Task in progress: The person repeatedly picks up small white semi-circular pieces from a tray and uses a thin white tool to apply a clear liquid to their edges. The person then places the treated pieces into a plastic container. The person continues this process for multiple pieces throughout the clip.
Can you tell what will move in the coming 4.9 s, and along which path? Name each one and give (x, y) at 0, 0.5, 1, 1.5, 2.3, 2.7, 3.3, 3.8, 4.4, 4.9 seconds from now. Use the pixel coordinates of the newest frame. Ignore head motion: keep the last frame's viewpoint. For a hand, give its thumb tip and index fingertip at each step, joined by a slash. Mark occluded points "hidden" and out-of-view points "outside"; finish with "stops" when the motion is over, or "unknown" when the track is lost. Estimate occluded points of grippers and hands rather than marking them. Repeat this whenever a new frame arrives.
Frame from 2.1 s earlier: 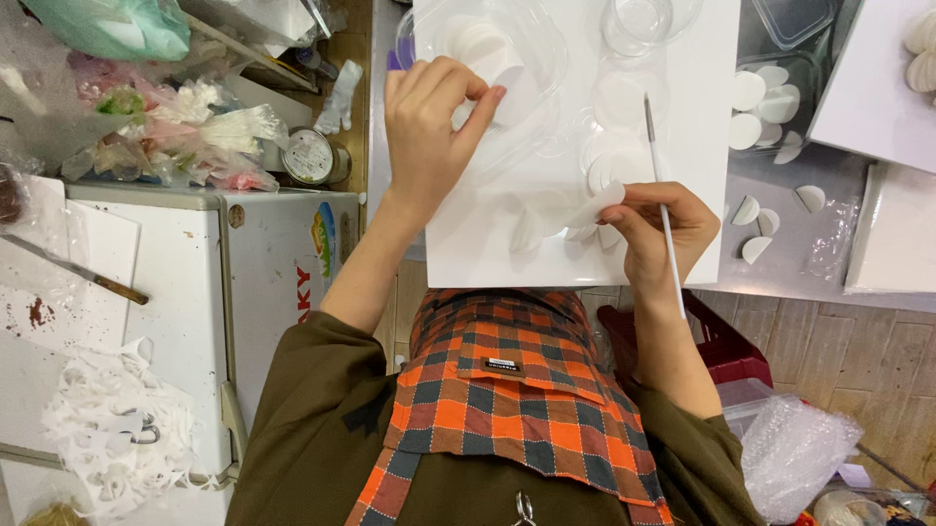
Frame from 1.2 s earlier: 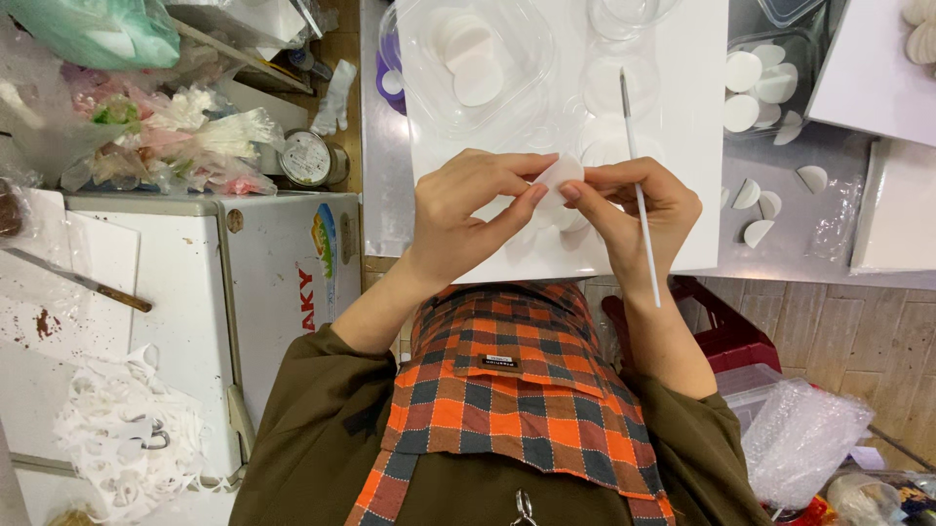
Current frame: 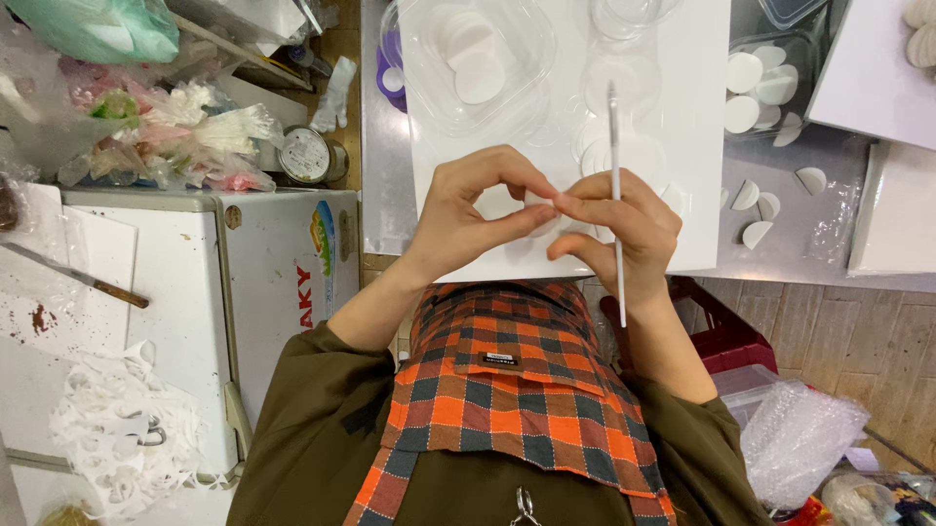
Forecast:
thin white paintbrush: (617, 202) (619, 207) (621, 212) (652, 209) (636, 219) (624, 238) (744, 251) (841, 262) (778, 210) (636, 138)
folded white paper petal: (547, 222) (556, 223) (558, 229) (571, 222) (574, 226) (564, 248) (796, 236) (809, 222) stops
left hand: (549, 213)/(551, 192) (555, 236)/(561, 195) (555, 241)/(558, 202) (571, 260)/(573, 185) (552, 286)/(566, 202) (554, 287)/(564, 221) (451, 190)/(437, 140) (471, 81)/(460, 20) (471, 71)/(471, 44) (460, 39)/(448, 33)
right hand: (544, 238)/(564, 199) (568, 220)/(572, 199) (570, 228)/(574, 205) (579, 241)/(606, 206) (585, 255)/(614, 235) (560, 270)/(596, 249) (855, 217)/(831, 223) (886, 245)/(892, 187) (786, 237)/(787, 177) (586, 136)/(599, 106)

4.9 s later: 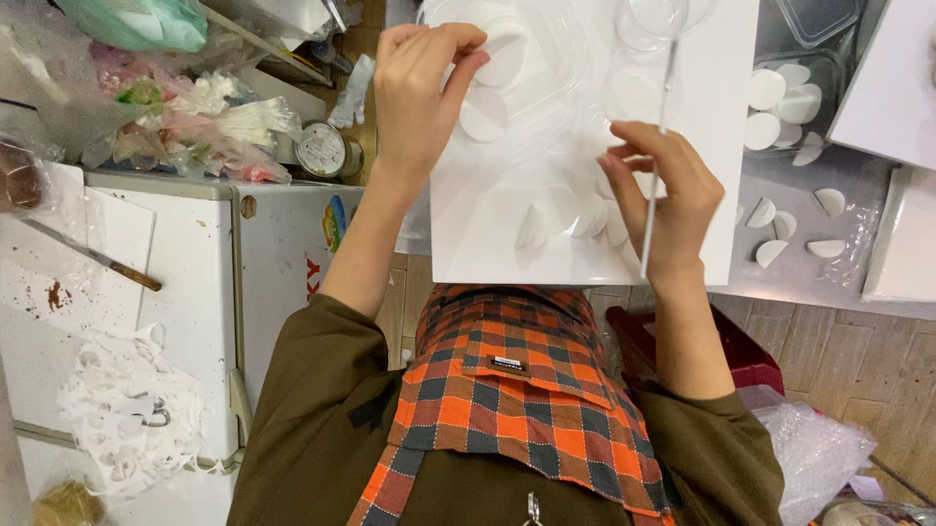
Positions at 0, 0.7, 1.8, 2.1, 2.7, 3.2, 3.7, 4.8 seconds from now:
thin white paintbrush: (658, 158) (658, 181) (673, 206) (668, 204) (666, 200) (646, 205) (644, 207) (681, 214)
white paper circle petal: (497, 58) (567, 158) (599, 179) (594, 177) (591, 175) (575, 184) (584, 194) (599, 218)
left hand: (488, 52)/(477, 46) (539, 145)/(546, 133) (519, 111)/(502, 101) (502, 83)/(497, 71) (482, 87)/(474, 80) (571, 170)/(583, 137) (579, 176)/(600, 140) (576, 237)/(586, 193)
right hand: (608, 153)/(623, 125) (598, 163)/(598, 151) (621, 184)/(623, 175) (616, 183)/(619, 172) (613, 180)/(616, 169) (595, 198)/(602, 186) (604, 211)/(604, 202) (621, 205)/(648, 198)

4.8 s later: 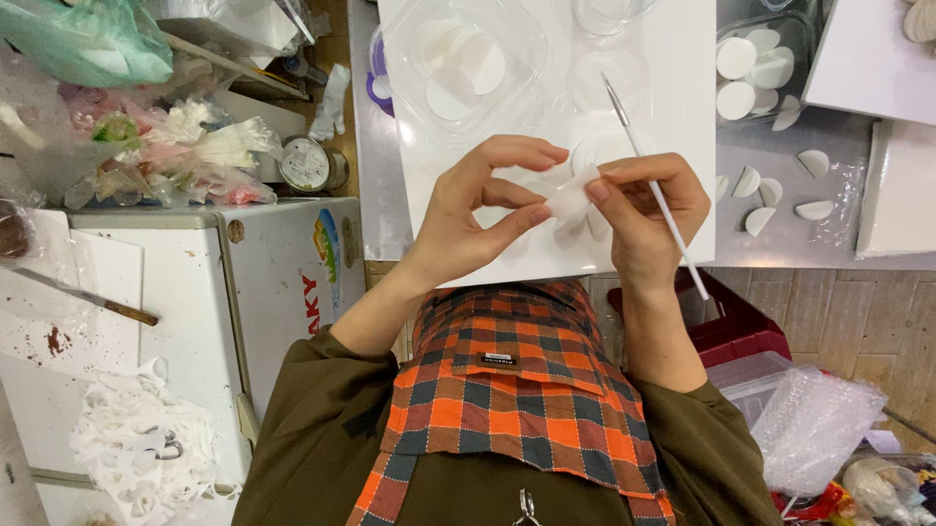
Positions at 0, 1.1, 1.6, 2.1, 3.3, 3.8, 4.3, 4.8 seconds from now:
thin white paintbrush: (654, 186) (612, 242) hidden hidden hidden (688, 201) (735, 159) (651, 203)
white paper circle petal: (572, 199) (559, 222) (500, 183) (493, 180) (529, 181) (541, 199) (543, 196) (591, 202)
left hand: (549, 220)/(553, 175) (538, 258)/(548, 217) (467, 201)/(490, 175) (451, 190)/(485, 178) (522, 215)/(504, 137) (531, 214)/(554, 156) (536, 215)/(551, 160) (490, 146)/(494, 100)
right hand: (594, 183)/(619, 173) (545, 226)/(558, 232) outside/(714, 3) outside outside (608, 194)/(594, 174) (685, 155)/(642, 147) (598, 207)/(622, 195)

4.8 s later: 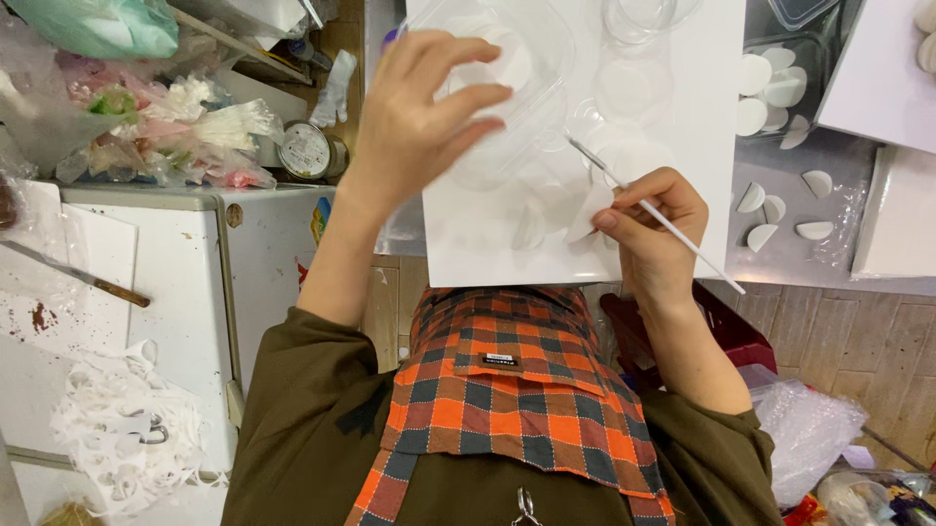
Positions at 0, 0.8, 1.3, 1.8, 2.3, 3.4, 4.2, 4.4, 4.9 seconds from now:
thin white paintbrush: (654, 213) (650, 208) (638, 209) (637, 211) (636, 211) (619, 199) (613, 208) (604, 223) (584, 228)
white paper circle petal: (594, 209) (585, 199) (570, 201) (566, 202) (564, 202) (540, 162) (543, 184) (535, 202) (528, 223)
left hand: (498, 147)/(506, 101) (464, 93)/(458, 79) (480, 91)/(469, 74) (490, 87)/(487, 52) (490, 69)/(476, 62) (525, 158)/(507, 168) (533, 190)/(521, 177) (528, 194)/(496, 165) (527, 225)/(506, 200)
right hand: (600, 213)/(625, 203) (594, 199)/(626, 195) (582, 198)/(611, 193) (582, 201)/(611, 196) (579, 202)/(608, 196) (552, 174)/(587, 170) (555, 185)/(587, 184) (550, 203)/(579, 207) (535, 222)/(570, 221)

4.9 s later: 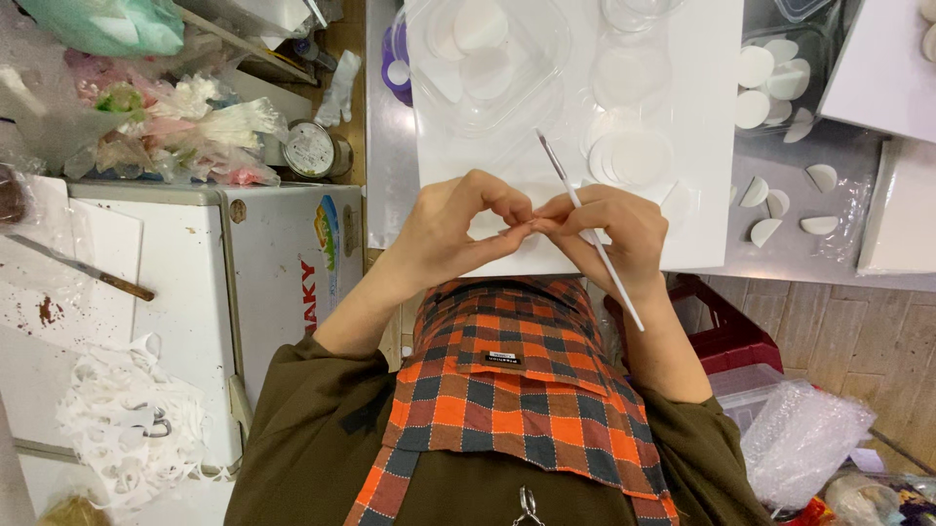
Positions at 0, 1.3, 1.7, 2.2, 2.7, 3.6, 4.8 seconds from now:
thin white paintbrush: (589, 229) (629, 162) (636, 148) (653, 174) (655, 188) (637, 185) (638, 190)
white paper circle petal: hidden (552, 138) (570, 122) (588, 143) (589, 157) (564, 154) (568, 181)
left hand: (532, 226)/(510, 200) (449, 105)/(455, 85) (545, 137)/(555, 127) (495, 38)/(482, 21) (503, 43)/(498, 30) (566, 133)/(568, 110) (543, 177)/(570, 143)
right hand: (540, 222)/(575, 222) (577, 130)/(583, 120) (587, 115)/(586, 121) (603, 143)/(607, 136) (606, 157)/(611, 148) (578, 165)/(586, 152) (598, 183)/(586, 175)

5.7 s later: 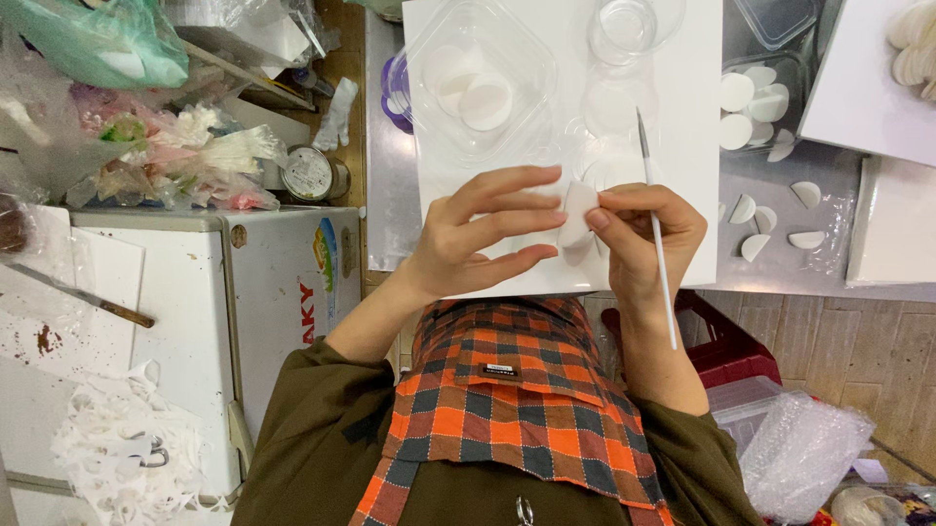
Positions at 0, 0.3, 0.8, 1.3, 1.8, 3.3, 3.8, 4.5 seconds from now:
thin white paintbrush: (655, 228) (647, 234) (690, 128) (695, 183) (702, 253) (618, 204) (604, 245) (593, 240)
white paper circle petal: (578, 213) (567, 220) (515, 197) (499, 191) (546, 228) (485, 197) (536, 222) (534, 212)
folded white paper half-circle: hidden hidden hidden hidden hidden (553, 192) (547, 229) (540, 216)
left hand: (556, 254)/(562, 224) (553, 253)/(548, 211) (491, 217)/(503, 186) (470, 211)/(485, 191) (508, 235)/(533, 218) (465, 216)/(474, 189) (514, 250)/(519, 215) (513, 231)/(523, 200)
right hand: (592, 214)/(606, 201) (585, 220)/(602, 204) (673, 107)/(652, 54) outside (637, 277)/(582, 234) (572, 194)/(569, 192) (561, 233)/(555, 224) (547, 234)/(546, 222)

